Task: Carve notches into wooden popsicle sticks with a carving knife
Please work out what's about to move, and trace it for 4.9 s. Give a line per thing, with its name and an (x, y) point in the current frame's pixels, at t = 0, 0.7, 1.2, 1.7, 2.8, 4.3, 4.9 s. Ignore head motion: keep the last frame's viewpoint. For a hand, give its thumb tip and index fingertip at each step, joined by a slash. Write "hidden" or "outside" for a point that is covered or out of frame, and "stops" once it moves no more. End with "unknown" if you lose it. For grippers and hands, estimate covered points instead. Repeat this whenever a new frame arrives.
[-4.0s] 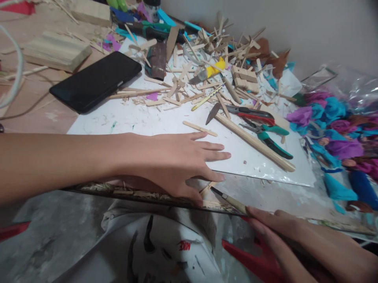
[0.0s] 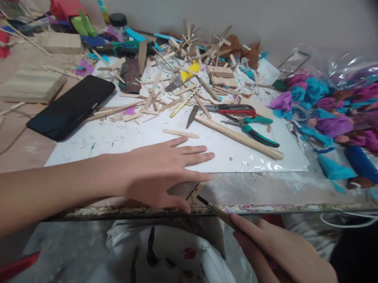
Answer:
wooden-handled carving knife: (233, 222) (235, 218) (237, 215) (235, 213) (244, 217) (218, 198) (215, 192)
notched wooden popsicle stick: (194, 192) (197, 192) (197, 191) (195, 190) (193, 189) (180, 184) (181, 184)
left hand: (189, 208)/(210, 179) (192, 208)/(212, 179) (192, 209)/(211, 179) (190, 209)/(211, 180) (189, 207)/(205, 179) (157, 188)/(153, 196) (157, 193)/(149, 194)

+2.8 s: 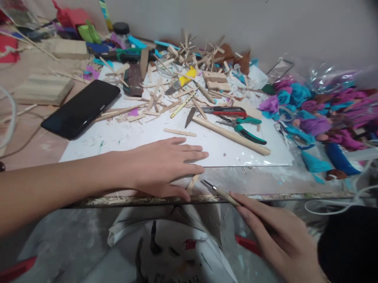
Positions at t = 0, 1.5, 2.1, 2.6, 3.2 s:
wooden-handled carving knife: (236, 204) (214, 187) (212, 183) stops
notched wooden popsicle stick: (193, 182) (180, 177) stops
left hand: (189, 198)/(202, 173) (160, 180)/(157, 188) (160, 186)/(153, 187) (155, 183)/(148, 188) (154, 184)/(151, 189)
right hand: (242, 206)/(230, 196) (226, 191)/(205, 184) (230, 193)/(211, 177) (226, 187)/(205, 173) (221, 184)/(207, 183)

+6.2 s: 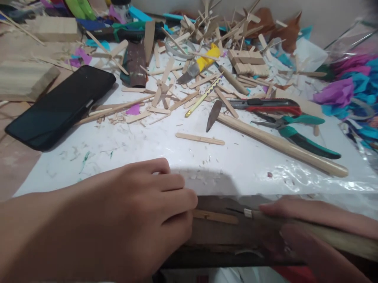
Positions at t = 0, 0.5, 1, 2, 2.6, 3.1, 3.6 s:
wooden-handled carving knife: hidden hidden (287, 235) (295, 252) (286, 240) (353, 276) (314, 251)
notched wooden popsicle stick: (205, 215) (205, 217) (205, 217) (209, 218) (205, 220) (214, 222) (209, 217)
left hand: (187, 216)/(179, 226) (182, 212)/(173, 228) (179, 213)/(175, 229) (173, 213)/(162, 234) (166, 208)/(168, 227) (167, 212)/(165, 235) (174, 218)/(168, 233)

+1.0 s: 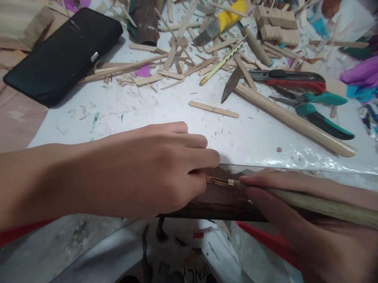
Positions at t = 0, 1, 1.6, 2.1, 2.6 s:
wooden-handled carving knife: (292, 198) (303, 208) (306, 192) (364, 221) (330, 203)
notched wooden popsicle stick: (215, 181) (218, 183) (215, 184) (224, 186) (219, 182)
left hand: (190, 177)/(184, 191) (183, 177)/(173, 194) (177, 173)/(178, 189) (177, 178)/(176, 194) (183, 183)/(179, 193)
right hand: (246, 189)/(247, 182) (252, 187)/(247, 188) (230, 179)/(233, 209) (283, 186)/(279, 189) (255, 189)/(249, 193)

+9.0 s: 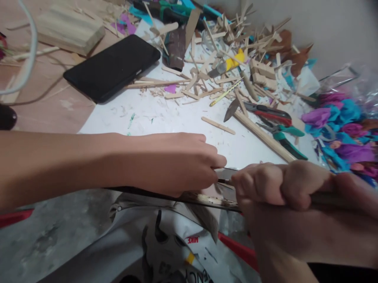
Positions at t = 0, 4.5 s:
left hand: (190, 178)/(186, 185) (212, 181)/(195, 187)

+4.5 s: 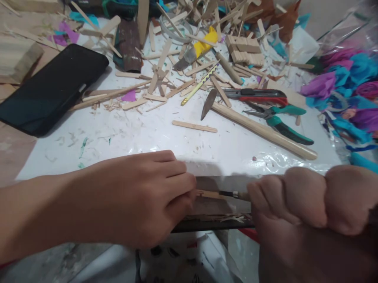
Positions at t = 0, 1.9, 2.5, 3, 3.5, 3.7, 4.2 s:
wooden-handled carving knife: hidden hidden (266, 187) (254, 181) (255, 182) (261, 183) (269, 197)
notched wooden popsicle stick: (201, 193) (232, 192) (238, 178) (230, 172) (228, 170) (236, 175) (233, 178)
left hand: (188, 200)/(175, 205) (208, 181)/(199, 204) (214, 178)/(211, 195) (225, 184)/(210, 197) (219, 170)/(207, 189) (233, 178)/(207, 193) (238, 179)/(208, 197)

